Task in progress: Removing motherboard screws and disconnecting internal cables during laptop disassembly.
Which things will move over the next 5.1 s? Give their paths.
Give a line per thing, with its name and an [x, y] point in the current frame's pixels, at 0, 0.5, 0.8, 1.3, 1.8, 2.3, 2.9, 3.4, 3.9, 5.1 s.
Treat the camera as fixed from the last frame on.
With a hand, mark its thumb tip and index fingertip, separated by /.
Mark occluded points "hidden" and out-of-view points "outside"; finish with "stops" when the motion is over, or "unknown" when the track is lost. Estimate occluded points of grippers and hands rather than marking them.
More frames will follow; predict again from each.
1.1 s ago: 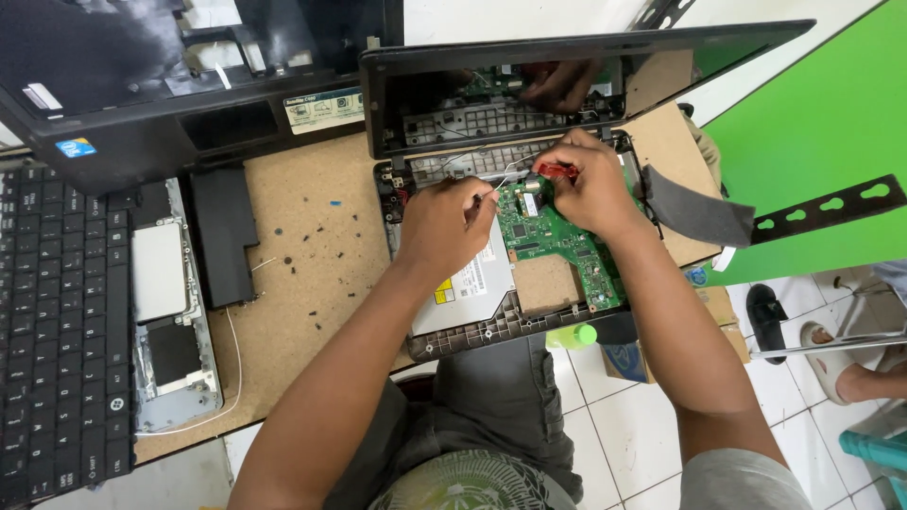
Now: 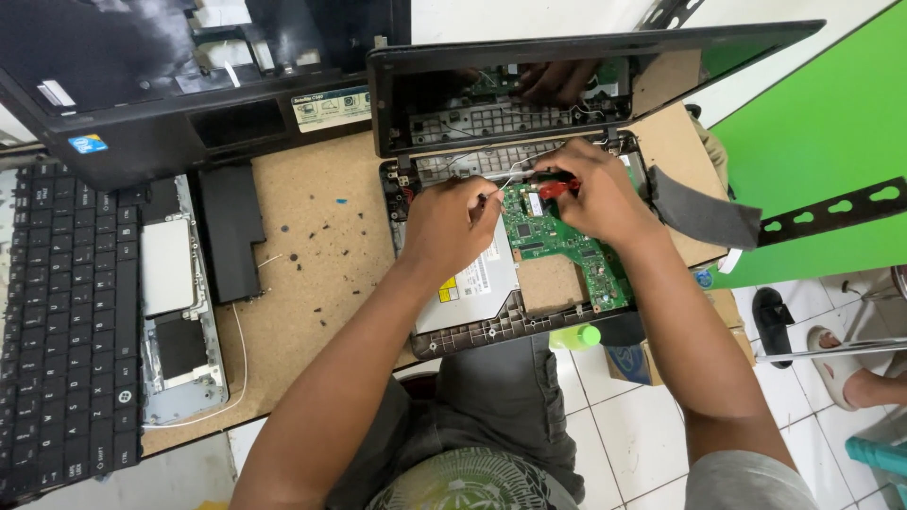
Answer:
thin white antenna cable: [507, 180] [507, 183] [507, 181] [516, 171] [528, 179] [533, 185] stops
left hand: [498, 201]/[497, 200] [497, 201]/[497, 200] [496, 199]/[497, 201] [513, 195]/[520, 192] stops
right hand: [555, 192]/[535, 178] [558, 195]/[544, 181] stops

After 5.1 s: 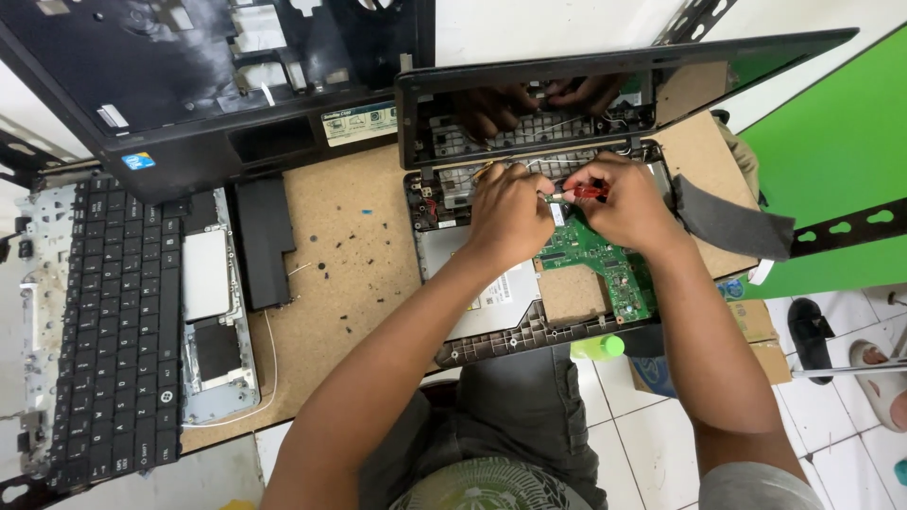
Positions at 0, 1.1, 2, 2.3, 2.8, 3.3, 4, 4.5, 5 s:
left hand: [537, 205]/[547, 200] [544, 199]/[545, 206] [553, 197]/[547, 203] [550, 198]/[545, 202] [556, 194]/[544, 198] [554, 197]/[545, 196] [543, 199]/[542, 208] stops

